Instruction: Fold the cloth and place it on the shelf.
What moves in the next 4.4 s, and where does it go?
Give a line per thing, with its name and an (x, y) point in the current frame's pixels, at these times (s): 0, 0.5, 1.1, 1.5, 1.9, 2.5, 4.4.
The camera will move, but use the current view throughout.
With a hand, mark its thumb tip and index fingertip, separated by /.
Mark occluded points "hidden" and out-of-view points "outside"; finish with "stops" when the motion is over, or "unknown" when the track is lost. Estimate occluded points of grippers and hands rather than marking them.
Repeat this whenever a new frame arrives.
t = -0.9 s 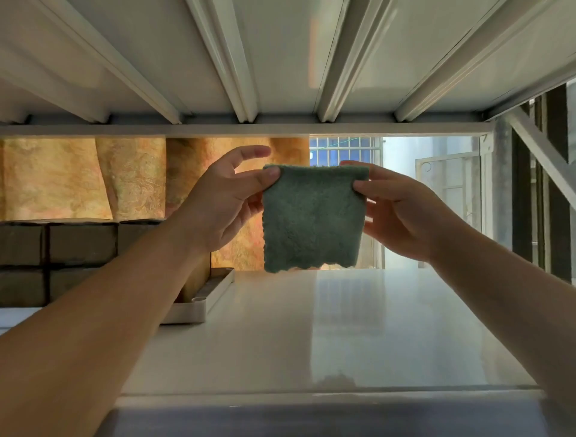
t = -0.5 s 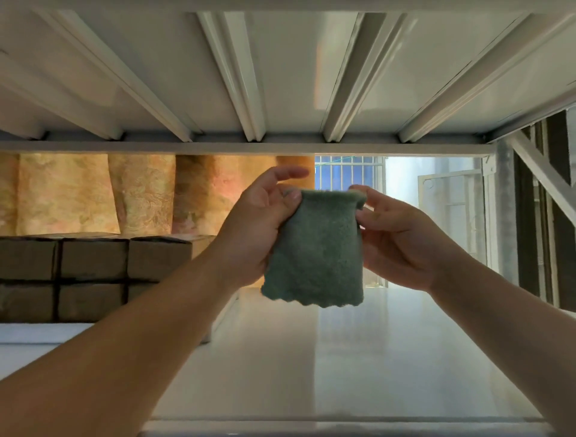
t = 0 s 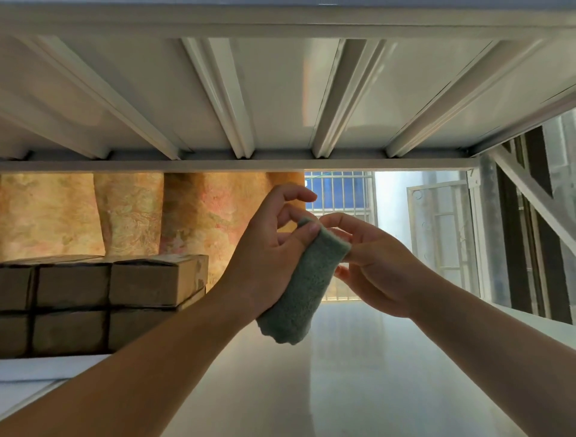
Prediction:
green cloth with scalloped edges: (304, 282) (299, 284) (321, 249) (318, 257) (318, 249) (319, 252) (213, 323)
left hand: (322, 217)/(321, 194) (312, 222)/(305, 220) (326, 267)/(312, 241) (306, 262)/(298, 235) (301, 250)/(302, 229) (291, 249)/(307, 243) (203, 317)/(218, 296)
right hand: (316, 253)/(311, 234) (324, 216)/(295, 228) (321, 251)/(316, 235) (326, 254)/(326, 246) (337, 248)/(326, 231) (342, 260)/(344, 244) (225, 291)/(219, 297)

